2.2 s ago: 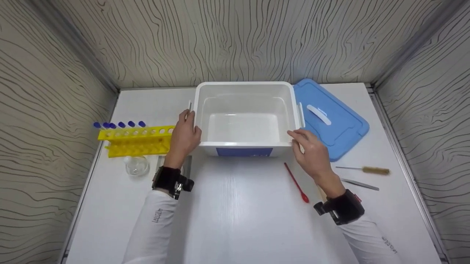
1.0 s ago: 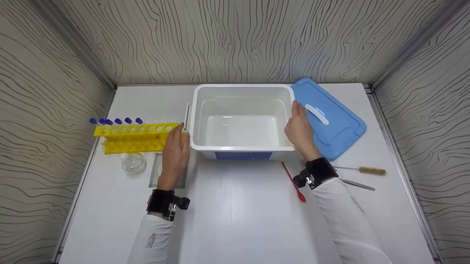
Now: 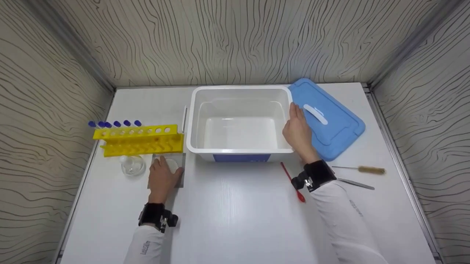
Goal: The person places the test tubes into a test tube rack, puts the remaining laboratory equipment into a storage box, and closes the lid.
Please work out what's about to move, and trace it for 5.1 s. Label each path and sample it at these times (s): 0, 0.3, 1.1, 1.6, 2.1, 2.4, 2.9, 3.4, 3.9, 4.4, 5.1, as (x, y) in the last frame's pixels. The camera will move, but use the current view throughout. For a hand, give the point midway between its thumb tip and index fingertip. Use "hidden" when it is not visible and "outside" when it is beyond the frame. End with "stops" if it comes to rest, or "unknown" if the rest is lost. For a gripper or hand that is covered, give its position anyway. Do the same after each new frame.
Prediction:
square wire gauze with white center: (167, 171) (167, 171) (172, 173) (172, 171) (161, 161) (157, 143) (169, 111) (213, 114) (216, 127) (218, 137) (223, 142)
left hand: (177, 169) (177, 169) (168, 171) (168, 165) (163, 153) (157, 141) (167, 112) (215, 114) (224, 124) (224, 138) (227, 145)

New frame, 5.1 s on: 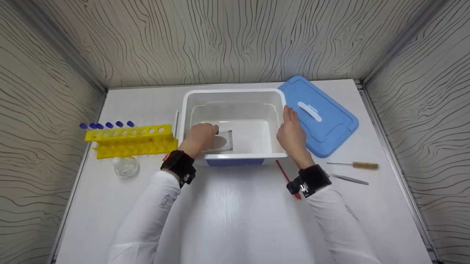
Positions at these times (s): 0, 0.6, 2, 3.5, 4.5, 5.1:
glass alcohol lamp with white cap: (126, 168) (126, 168) (126, 168) (132, 171) (140, 163) (145, 143)
left hand: (222, 144) (214, 130) (132, 157) (140, 171) (151, 162) (155, 142)

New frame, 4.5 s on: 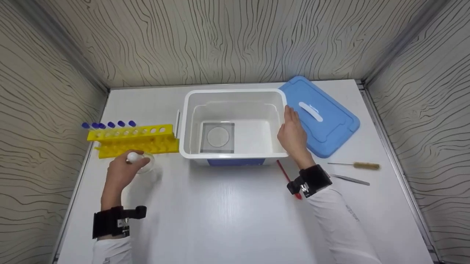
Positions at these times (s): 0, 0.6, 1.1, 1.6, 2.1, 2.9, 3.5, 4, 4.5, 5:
glass alcohol lamp with white cap: (141, 162) (146, 142) (168, 117) (198, 121) (206, 132) (208, 145) (208, 149) stops
left hand: (152, 162) (157, 141) (180, 119) (210, 126) (216, 139) (216, 152) (217, 148) (203, 123) (193, 126) (192, 125)

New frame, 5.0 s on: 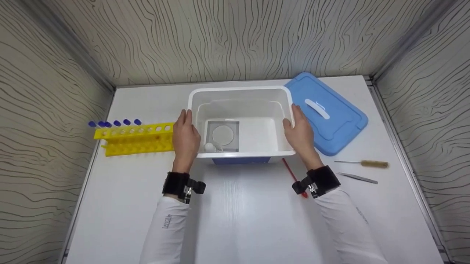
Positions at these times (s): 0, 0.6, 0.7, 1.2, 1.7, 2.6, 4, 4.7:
red plastic lab spoon: (295, 178) (295, 178) (295, 178) (295, 178) (295, 179) (300, 178) (312, 112) (280, 127)
right hand: (296, 118) (315, 133) (316, 137) (305, 163) (297, 174) (300, 171) (319, 109) (282, 126)

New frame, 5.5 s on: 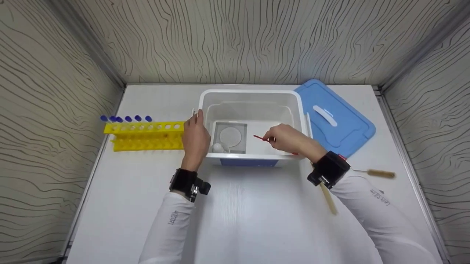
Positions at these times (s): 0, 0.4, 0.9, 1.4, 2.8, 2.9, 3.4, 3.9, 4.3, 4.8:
wooden test tube clamp: (324, 188) (324, 188) (324, 188) (324, 188) (324, 188) (324, 188) (324, 187) (324, 186) (326, 185) (332, 174)
right hand: (273, 149) (280, 157) (278, 151) (280, 142) (328, 158) (326, 162) (320, 174) (322, 178) (324, 177) (326, 167)

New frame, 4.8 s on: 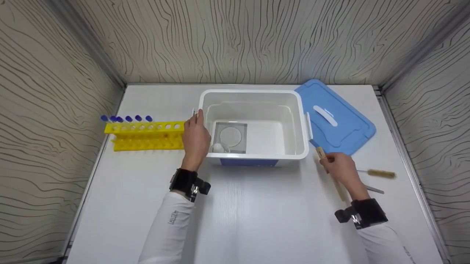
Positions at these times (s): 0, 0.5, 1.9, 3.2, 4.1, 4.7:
wooden test tube clamp: (332, 174) (330, 165) (313, 129) (281, 126) (274, 142) (272, 151)
right hand: (326, 167) (327, 157) (310, 123) (273, 122) (271, 145) (269, 156)

